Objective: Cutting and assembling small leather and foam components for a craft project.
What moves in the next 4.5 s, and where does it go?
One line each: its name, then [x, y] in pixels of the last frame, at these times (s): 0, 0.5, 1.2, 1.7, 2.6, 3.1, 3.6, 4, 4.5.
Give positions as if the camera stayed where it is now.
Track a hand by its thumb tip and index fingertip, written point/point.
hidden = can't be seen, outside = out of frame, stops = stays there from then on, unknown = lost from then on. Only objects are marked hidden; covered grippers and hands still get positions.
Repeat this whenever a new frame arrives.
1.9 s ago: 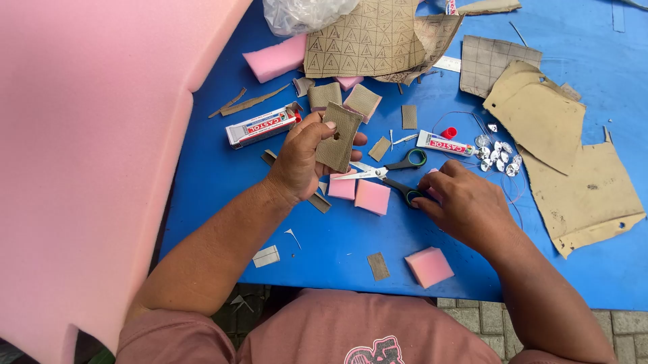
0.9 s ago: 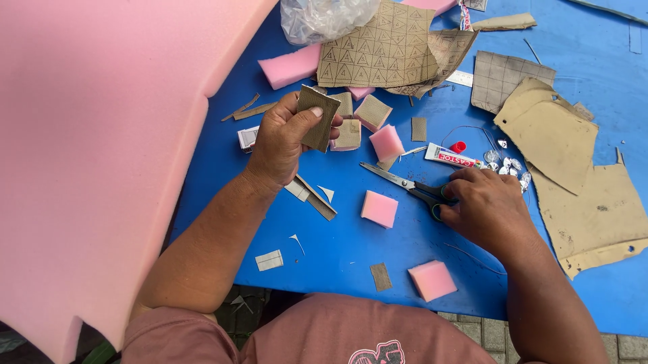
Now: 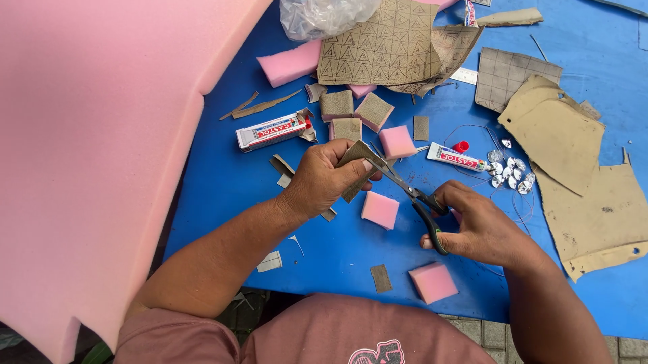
olive leather piece with a hole: [356, 167] [359, 180] [364, 183] [365, 182] [373, 198] [374, 195] [374, 206] [373, 209] [373, 203]
left hand: [371, 163]/[375, 163] [379, 182]/[382, 182] [382, 193]/[384, 191] [383, 193]/[386, 195] [387, 190]/[392, 195] [385, 191]/[386, 203] [383, 180]/[379, 194] stops
right hand: [422, 241]/[437, 217] [413, 245]/[434, 222] [410, 251]/[432, 230] [407, 248]/[430, 228] [405, 254]/[425, 227] [408, 247]/[427, 227] [412, 251]/[430, 230] [408, 249]/[429, 229] [408, 244]/[425, 227]

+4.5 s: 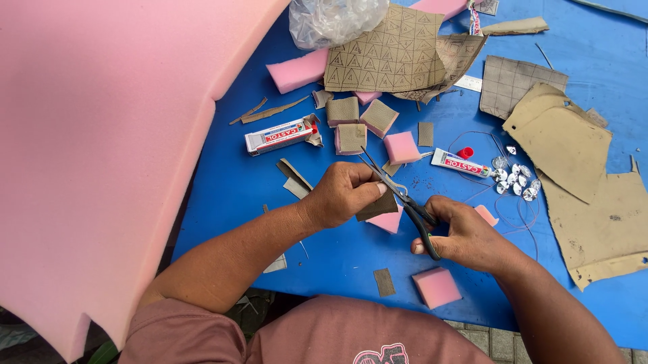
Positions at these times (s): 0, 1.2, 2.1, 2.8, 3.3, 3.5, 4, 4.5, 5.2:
olive leather piece with a hole: [377, 205] [372, 172] [367, 155] [369, 164] [360, 161] [358, 162] [358, 162] [363, 158] [362, 156]
scissors with black and green handles: [406, 200] [431, 187] [414, 195] [412, 198] [412, 203] [408, 202] stops
left hand: [385, 186]/[384, 198] [369, 167]/[381, 140] [371, 158]/[362, 145] [381, 168]/[376, 138] [370, 166]/[356, 117] [371, 169]/[353, 113] [379, 174]/[361, 123] [383, 173]/[362, 121] [384, 171]/[365, 122]
right hand: [411, 248]/[429, 231] [428, 227]/[429, 220] [413, 237]/[423, 223] [416, 240]/[427, 232] [413, 247]/[425, 232] [414, 244]/[427, 233] [413, 241]/[425, 234] [406, 244]/[422, 232] [400, 243]/[422, 236]

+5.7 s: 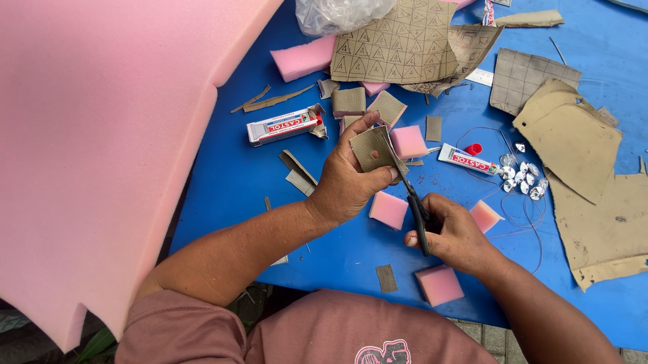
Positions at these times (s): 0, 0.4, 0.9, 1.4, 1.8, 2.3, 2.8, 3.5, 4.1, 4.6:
olive leather piece with a hole: [375, 154] [374, 159] [379, 163] [378, 161] [384, 164] [384, 167] [374, 156] [382, 149] [394, 205] [400, 214]
scissors with black and green handles: [411, 191] [409, 193] [410, 193] [410, 194] [412, 193] [411, 187] [440, 177] [416, 194] [443, 163] [423, 171]
small pink foam block: [484, 216] [484, 216] [484, 216] [484, 216] [484, 216] [484, 216] [484, 216] [484, 216] [536, 215] hidden
left hand: [395, 173]/[379, 119] [384, 158]/[375, 121] [387, 160]/[376, 123] [389, 159]/[377, 126] [393, 169]/[383, 123] [395, 173]/[387, 121] [383, 151]/[380, 137] [383, 151]/[380, 139] [390, 194]/[396, 184] [398, 199]/[401, 190]
right hand: [404, 239]/[422, 230] [404, 240]/[422, 233] [401, 238]/[420, 229] [402, 237]/[420, 227] [402, 237]/[420, 229] [403, 228]/[419, 229] [427, 220]/[429, 221] [413, 238]/[419, 230] [434, 203]/[467, 205] [435, 209]/[459, 192]

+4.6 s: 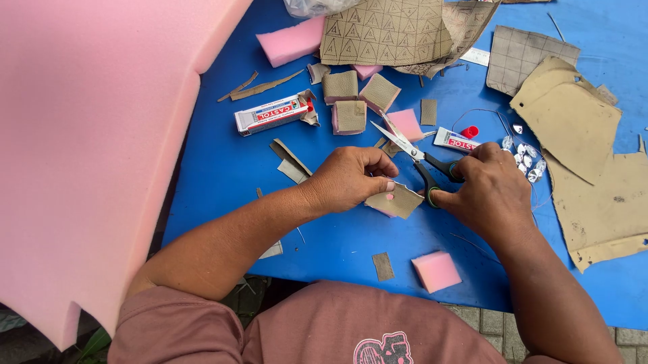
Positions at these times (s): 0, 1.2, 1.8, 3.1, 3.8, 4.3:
olive leather piece with a hole: [395, 200] [364, 130] [381, 174] [429, 223] stops
small pink foam block: [436, 272] [435, 272] [419, 223] [419, 231] [420, 231] [427, 233]
left hand: [393, 186]/[395, 176] [346, 112]/[348, 104] [375, 151]/[381, 140] [401, 242]/[402, 204] [408, 246]/[400, 207] [414, 236]/[401, 226]
right hand: [431, 194]/[455, 176] [419, 264]/[417, 235] [444, 200]/[440, 179] [440, 218]/[433, 215] [443, 220]/[432, 217] [438, 217]/[436, 200]

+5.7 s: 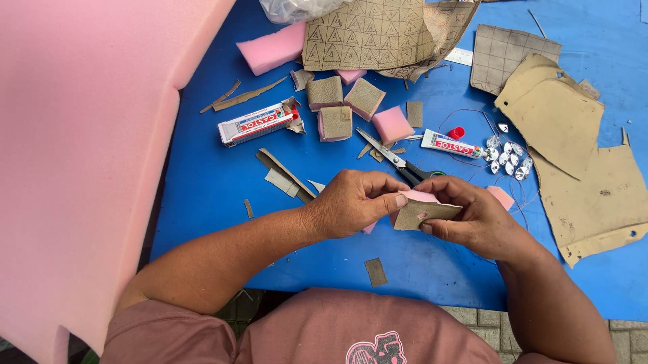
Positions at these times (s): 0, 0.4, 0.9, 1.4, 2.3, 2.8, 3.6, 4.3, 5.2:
olive leather piece with a hole: [425, 214] [425, 210] [421, 198] [420, 196] [373, 173] [345, 140] [364, 155] [365, 157] [369, 163]
scissors with black and green handles: [402, 165] [402, 165] [402, 165] [402, 165] [403, 170] [431, 162] [397, 182] stops
small pink foam block: [417, 199] [417, 195] [410, 181] [409, 176] [378, 199] stops
left hand: [401, 196]/[408, 193] [399, 203]/[408, 189] [399, 192]/[400, 183] [399, 187]/[401, 168] [384, 165]/[378, 161] [360, 139]/[351, 111] [383, 162]/[371, 119] [382, 164]/[371, 118] [379, 171]/[372, 122]
right hand: [422, 224]/[417, 191] [423, 221]/[422, 183] [436, 199]/[442, 180] [438, 198]/[445, 189] [429, 193]/[443, 187] [458, 199]/[467, 199] [392, 225]/[414, 209] [384, 223]/[411, 213] [383, 230]/[411, 213]

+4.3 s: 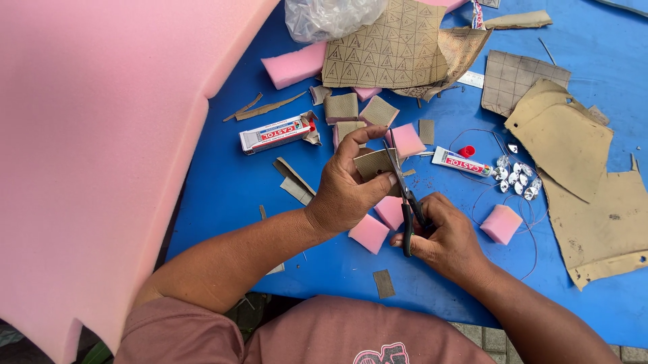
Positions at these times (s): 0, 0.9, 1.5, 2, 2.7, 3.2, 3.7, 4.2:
olive leather piece with a hole: [378, 170] [381, 175] [381, 169] [382, 156] [363, 151] [363, 153] [361, 152] [365, 156]
scissors with black and green handles: [405, 195] [408, 196] [438, 180] [432, 182] [405, 195] stops
left hand: [394, 177]/[385, 133] [390, 184]/[385, 136] [380, 153]/[383, 153] [385, 168]/[380, 151] [381, 162]/[364, 132] [384, 171]/[368, 135] stops
right hand: [393, 234]/[419, 227] [391, 241]/[419, 227] [419, 222]/[423, 217] [418, 227]/[420, 218] [396, 241]/[418, 225] stops

